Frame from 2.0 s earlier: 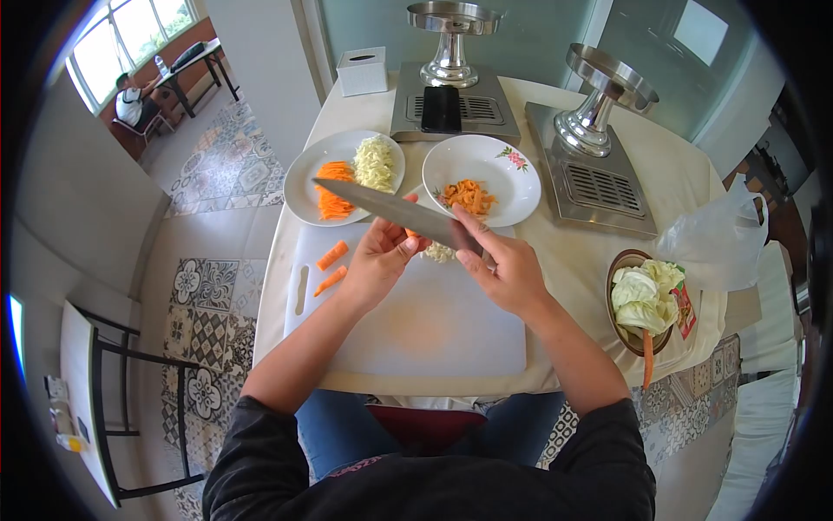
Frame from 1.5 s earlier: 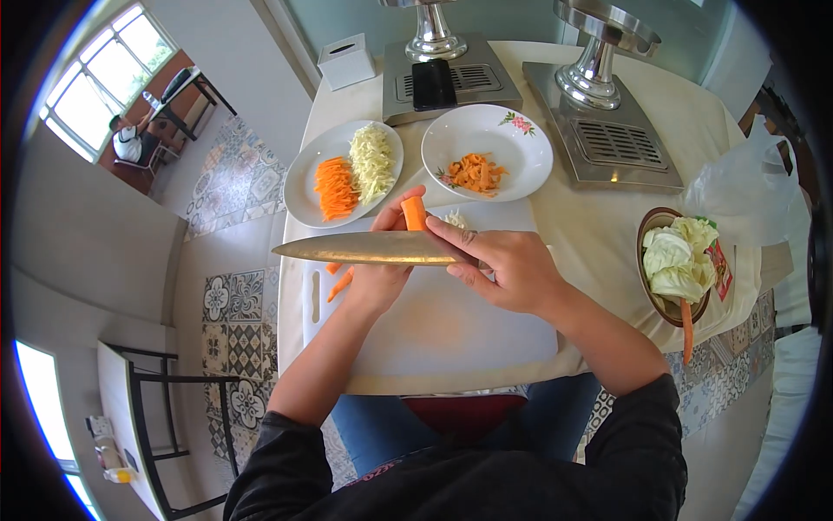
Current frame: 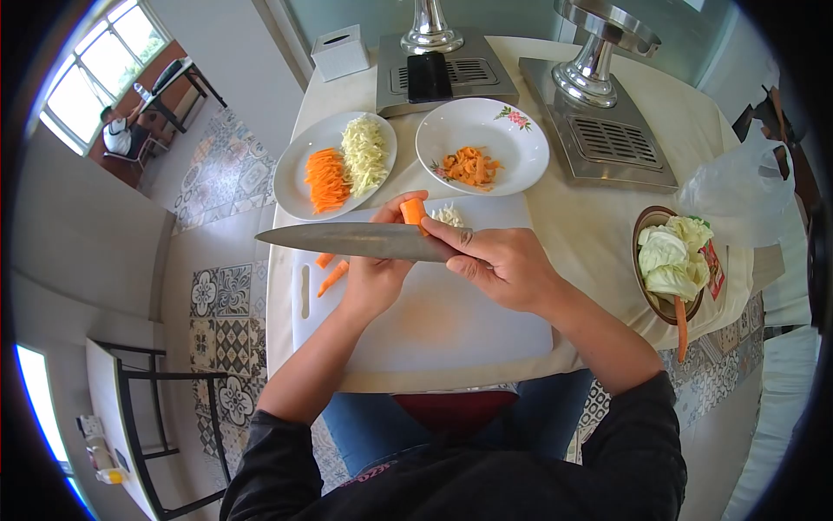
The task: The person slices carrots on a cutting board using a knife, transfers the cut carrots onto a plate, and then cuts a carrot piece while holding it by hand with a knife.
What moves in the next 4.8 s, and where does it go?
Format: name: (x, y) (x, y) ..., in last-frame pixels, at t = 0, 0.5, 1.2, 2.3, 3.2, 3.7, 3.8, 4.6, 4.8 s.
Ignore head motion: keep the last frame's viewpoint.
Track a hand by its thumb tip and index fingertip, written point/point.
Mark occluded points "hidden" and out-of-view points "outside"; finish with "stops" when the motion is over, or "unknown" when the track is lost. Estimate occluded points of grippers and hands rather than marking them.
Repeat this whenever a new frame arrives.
large kitchen knife: (368, 241) (365, 242) (366, 237) (377, 230) (378, 221) (379, 212) (378, 211) (479, 134) (464, 130)
thick carrot piece: (413, 212) (411, 214) (415, 217) (427, 222) (432, 246) (432, 242) (432, 240) (419, 220) (416, 219)
left hand: (423, 245)/(419, 194) (426, 246)/(423, 202) (439, 254)/(429, 208) (442, 255)/(431, 203) (436, 253)/(432, 204) (436, 250)/(432, 201) (436, 250)/(433, 203) (434, 236)/(425, 192) (430, 234)/(421, 190)
right hand: (447, 268)/(424, 220) (446, 269)/(423, 216) (449, 267)/(429, 211) (454, 260)/(435, 202) (449, 254)/(432, 201) (452, 246)/(434, 205) (451, 246)/(433, 203) (506, 183)/(485, 152) (501, 180)/(498, 139)

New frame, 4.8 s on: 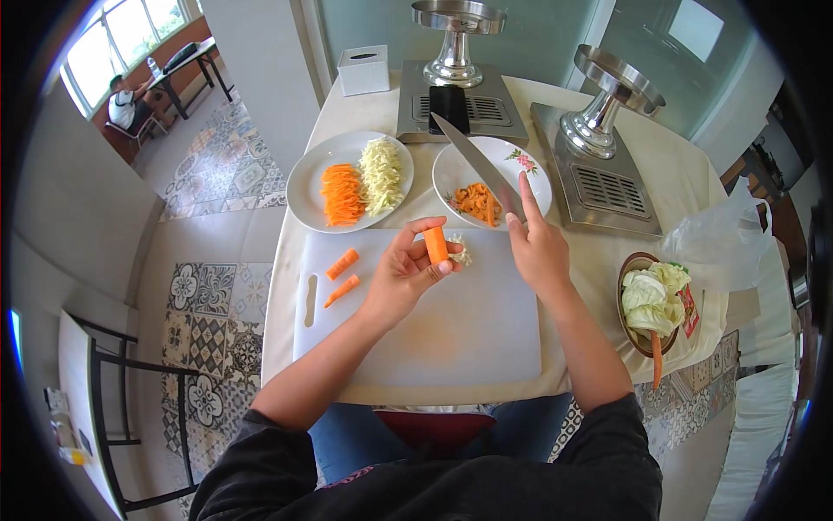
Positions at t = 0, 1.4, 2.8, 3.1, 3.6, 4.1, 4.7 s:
large kitchen knife: (484, 169) (392, 255) (398, 252) (394, 245) (400, 244) (399, 242) (398, 233)
left hand: (449, 261)/(442, 219) (440, 264)/(436, 215) (443, 269)/(443, 240) (445, 271)/(441, 230) (448, 271)/(446, 227) (444, 267)/(448, 233) (448, 271)/(451, 233)
right hand: (511, 219)/(513, 181) (459, 292)/(449, 239) (465, 285)/(455, 234) (466, 285)/(452, 239) (465, 286)/(461, 225) (463, 284)/(457, 231) (464, 278)/(457, 235)

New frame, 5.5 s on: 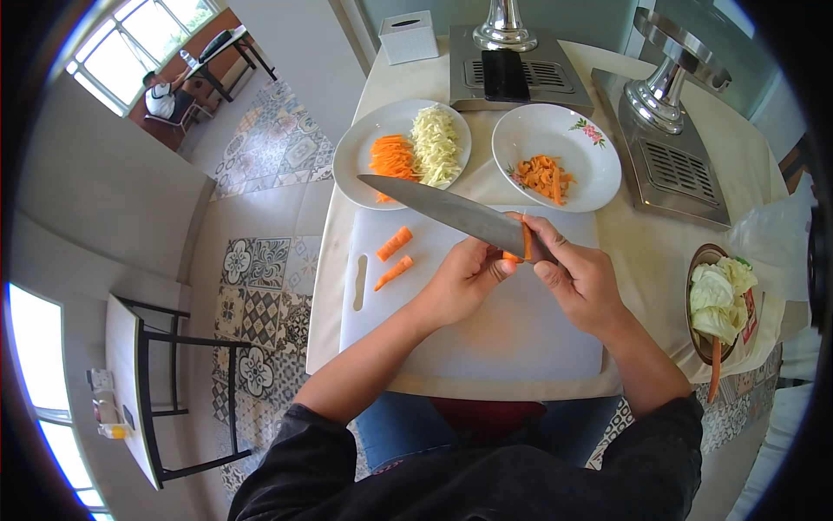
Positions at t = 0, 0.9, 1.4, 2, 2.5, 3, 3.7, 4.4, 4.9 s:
large kitchen knife: (458, 214) (515, 154) (579, 154) (473, 208) (456, 244) (449, 242) (451, 244) (556, 149) (540, 124)
thick carrot piece: (512, 257) (511, 239) (512, 237) (507, 229) (502, 222) (499, 221) (508, 230) (512, 233) (501, 223)
left hand: (517, 262)/(523, 223) (515, 259)/(519, 213) (511, 258)/(516, 200) (493, 236)/(493, 199) (510, 250)/(495, 202) (505, 250)/(493, 200) (515, 268)/(510, 221) (519, 256)/(511, 212) (506, 241)/(502, 199)
right hand: (532, 266)/(530, 213) (566, 222)/(563, 179) (599, 209)/(584, 177) (541, 270)/(548, 199) (525, 289)/(525, 221) (523, 288)/(517, 229) (528, 287)/(522, 228) (588, 207)/(579, 176) (574, 184)/(568, 146)

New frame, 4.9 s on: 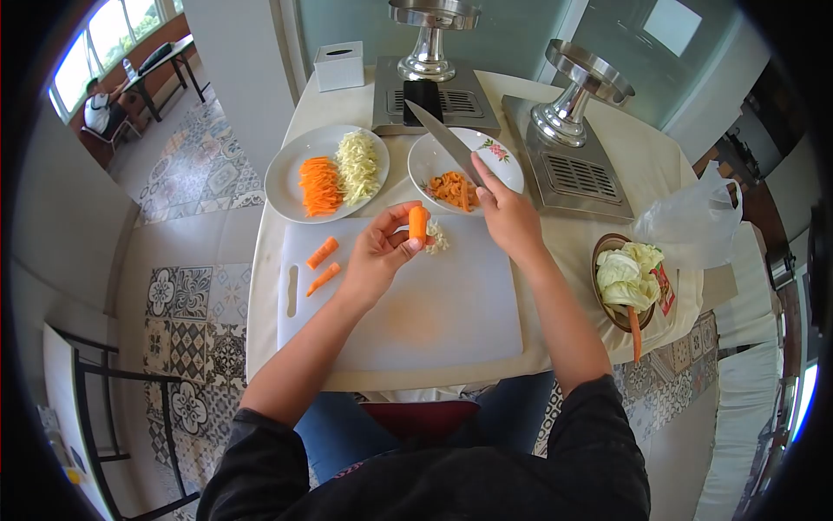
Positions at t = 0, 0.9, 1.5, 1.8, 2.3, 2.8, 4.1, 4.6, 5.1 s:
large kitchen knife: (450, 143) (380, 227) (374, 217) (376, 212) (375, 209) (456, 153) (364, 238) stops
thick carrot piece: (418, 225) (415, 213) (419, 215) (415, 239) (418, 244) (419, 225) (406, 215) stops
left hand: (423, 238)/(418, 206) (413, 241)/(415, 199) (415, 248)/(421, 211) (411, 247)/(418, 206) (414, 250)/(421, 212) (419, 238)/(421, 208) (413, 236)/(395, 199) (407, 234)/(400, 200) (411, 242)/(409, 203)
right hand: (480, 191)/(474, 160) (439, 256)/(437, 196) (438, 253)/(431, 204) (440, 249)/(431, 204) (436, 249)/(430, 208) (489, 204)/(481, 176) (425, 272)/(422, 212) (427, 269)/(415, 218) (432, 269)/(419, 224)

